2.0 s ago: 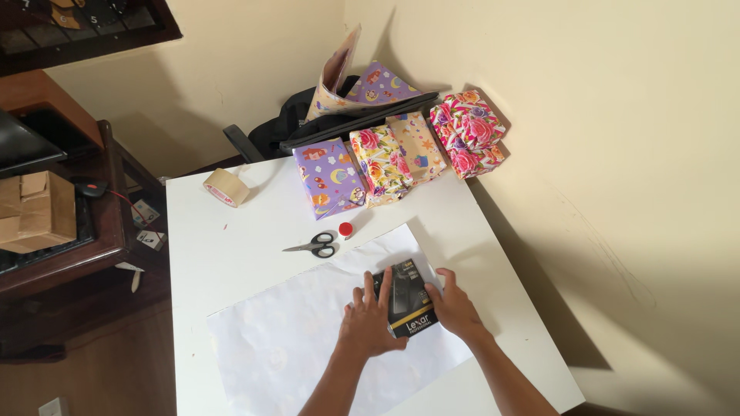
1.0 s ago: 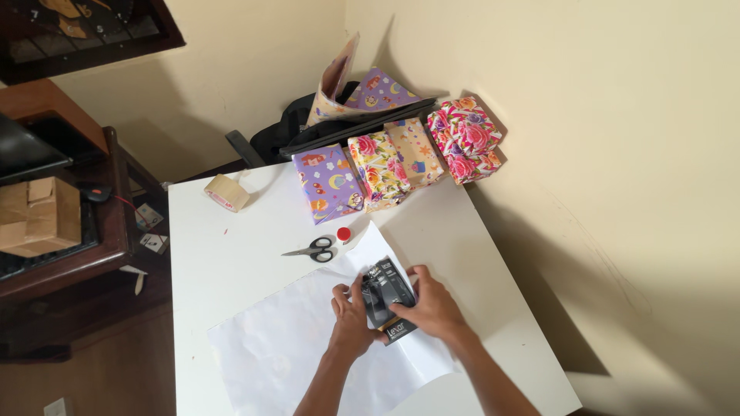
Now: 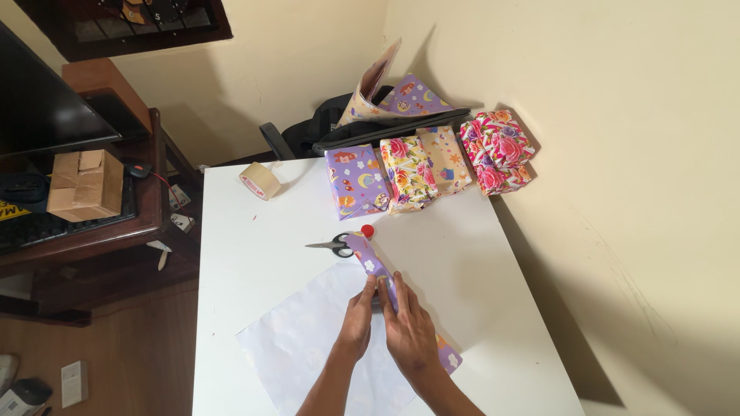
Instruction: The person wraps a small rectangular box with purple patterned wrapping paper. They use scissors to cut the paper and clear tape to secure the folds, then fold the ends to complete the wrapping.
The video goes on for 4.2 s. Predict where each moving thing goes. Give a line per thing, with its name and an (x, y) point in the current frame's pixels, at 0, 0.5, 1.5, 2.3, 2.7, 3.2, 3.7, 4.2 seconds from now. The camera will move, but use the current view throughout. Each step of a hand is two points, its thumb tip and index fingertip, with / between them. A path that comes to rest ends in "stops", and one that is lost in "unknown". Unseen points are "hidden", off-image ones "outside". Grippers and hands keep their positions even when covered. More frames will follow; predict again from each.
black Lexar box: (377, 303) (418, 298) (425, 308) hidden hidden hidden (417, 292) (419, 295)
purple patterned wrapping paper sheet: (345, 335) (344, 332) (351, 304) stops
piece of clear tape: hidden hidden hidden (294, 165) (288, 168) (277, 159) (371, 226) (463, 265)
left hand: (369, 276)/(386, 286) (408, 297)/(384, 274) (392, 296)/(372, 275) (276, 242)/(269, 228) (283, 241)/(280, 233) (282, 238)/(280, 232) (319, 241)/(310, 224) (434, 296)/(396, 256)
right hand: (396, 311)/(387, 282) (434, 293)/(440, 271) (399, 276)/(403, 253) (295, 171)/(297, 166) (289, 167)/(292, 165) (279, 158)/(280, 157) (375, 231)/(379, 228) (456, 274)/(480, 255)

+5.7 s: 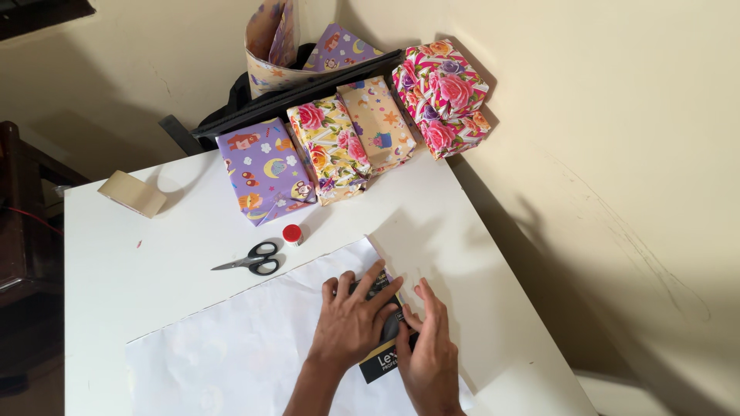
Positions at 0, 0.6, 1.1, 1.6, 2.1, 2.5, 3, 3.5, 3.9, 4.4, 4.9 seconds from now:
black Lexar box: (378, 327) (376, 328) (377, 327) (377, 325) (379, 326) (380, 326) (379, 323) (371, 325) (333, 350) (280, 362) (308, 353)
purple patterned wrapping paper sheet: (295, 352) (286, 357) (286, 358) (288, 356) (287, 356) (289, 357) (294, 355) (287, 363) (286, 367) (281, 377) (292, 384)
piece of clear tape: (414, 294) (441, 307) (410, 300) (400, 304) (401, 305) hidden hidden hidden hidden hidden hidden
left hand: (393, 308)/(398, 280) (386, 303)/(391, 283) (380, 310)/(392, 289) (380, 308)/(393, 290) (380, 311)/(393, 289) (388, 315)/(401, 295) (386, 317)/(392, 299) (350, 303)/(344, 290) (325, 327)/(321, 323) (287, 337)/(293, 338) (325, 361)/(315, 349)
right hand: (404, 322)/(427, 280) (418, 352)/(450, 309) (415, 306)/(446, 278) (402, 304)/(432, 295) (402, 307)/(429, 312) (415, 301)/(414, 302) (407, 307)/(404, 307) (392, 301)/(401, 314) (335, 339)/(354, 305) (289, 365)/(298, 327) (319, 343)/(331, 302)

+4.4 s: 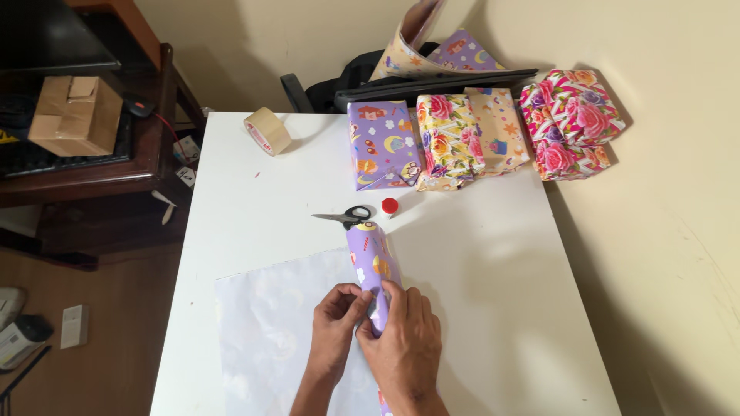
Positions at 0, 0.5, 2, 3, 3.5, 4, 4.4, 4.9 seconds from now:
black Lexar box: (369, 310) (393, 310) hidden hidden hidden hidden hidden hidden
purple patterned wrapping paper sheet: (341, 329) (352, 337) (374, 331) (395, 328) (396, 332) (397, 333) (397, 327) (380, 325)
left hand: (366, 293)/(368, 297) (391, 326)/(382, 313) (377, 303)/(367, 292) (394, 332)/(390, 334) (413, 351)/(398, 361) (401, 324)/(392, 321) (383, 324)/(378, 323) (364, 326)/(367, 301)
right hand: (369, 317)/(387, 286) (400, 306)/(418, 274) (380, 304)/(409, 286) (392, 301)/(434, 279) (392, 300)/(435, 276) (388, 302)/(435, 274) (410, 287)/(439, 259) (365, 291)/(397, 269)

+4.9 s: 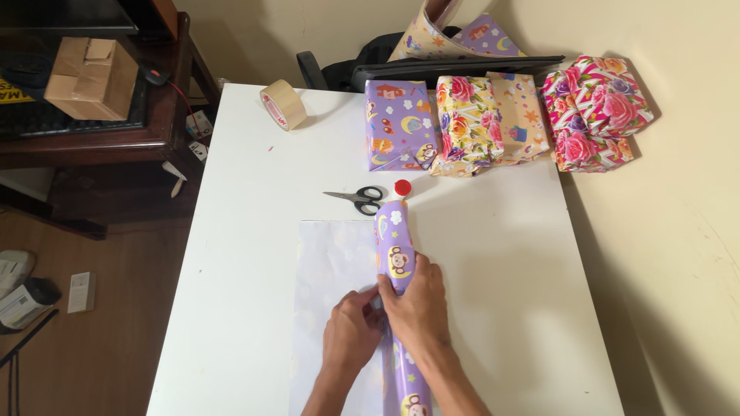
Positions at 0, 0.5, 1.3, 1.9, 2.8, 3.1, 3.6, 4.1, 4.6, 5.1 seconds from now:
purple patterned wrapping paper sheet: (391, 312) (383, 312) (374, 311) (370, 317) (372, 317) (370, 319) (369, 319) (371, 318) (368, 311) (369, 312)
left hand: (375, 312)/(378, 288) (362, 268)/(370, 293) (355, 275)/(360, 289) (331, 289)/(305, 283) (346, 297)/(320, 301) (347, 296)/(327, 294) (325, 247)/(324, 246) (349, 296)/(341, 304) (347, 294)/(341, 299) (339, 288)/(340, 296)
right hand: (380, 277)/(411, 258) (406, 254)/(386, 267) (386, 287)/(394, 272) (365, 304)/(411, 270) (368, 305)/(394, 287) (367, 306)/(389, 287) (367, 307)/(393, 282) (367, 306)/(389, 283) (352, 318)/(368, 291) (342, 326)/(359, 306)

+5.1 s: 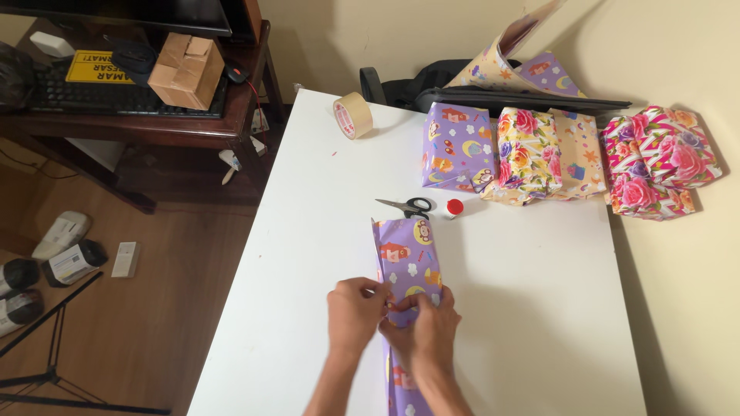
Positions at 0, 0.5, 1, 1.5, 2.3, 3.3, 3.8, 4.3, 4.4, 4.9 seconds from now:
purple patterned wrapping paper sheet: (410, 314) (392, 311) (438, 254) (451, 168) (453, 165) (349, 135) (353, 133) (360, 116) (364, 122) (349, 116)
left hand: (386, 288)/(385, 295) (393, 325)/(373, 236) (475, 270)/(450, 193) (439, 152)/(330, 8) (353, 195)/outside (339, 199)/(342, 52) (325, 197)/(311, 68) (328, 189)/(278, 57) (326, 190)/(278, 54) (313, 196)/(272, 55)
right hand: (384, 324)/(401, 308) (410, 364)/(424, 349) (446, 344)/(456, 293) (463, 284)/(581, 175) (622, 209)/(599, 76) outside (434, 36)/outside (389, 53)/outside (392, 28)/outside outside

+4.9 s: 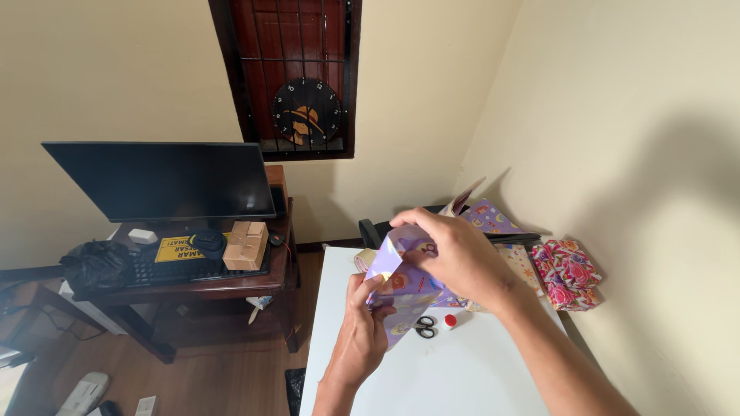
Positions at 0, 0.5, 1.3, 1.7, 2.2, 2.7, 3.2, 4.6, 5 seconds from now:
purple patterned wrapping paper sheet: (402, 289) (396, 291) (412, 290) (406, 290) (401, 287) (400, 280) (411, 287) (425, 295) (413, 315)
left hand: (381, 310)/(379, 275) (370, 304)/(359, 265) (381, 316)/(409, 268) (379, 310)/(397, 263) (371, 313)/(394, 265) (368, 307)/(387, 251) (383, 315)/(405, 266) (387, 315)/(421, 270) (395, 316)/(415, 270)
right hand: (406, 256)/(397, 218) (409, 268)/(420, 194) (430, 248)/(429, 247) (427, 257)/(436, 234) (426, 262)/(445, 245) (426, 266)/(438, 250) (431, 267)/(447, 275) (454, 265)/(461, 233) (456, 260)/(447, 245)

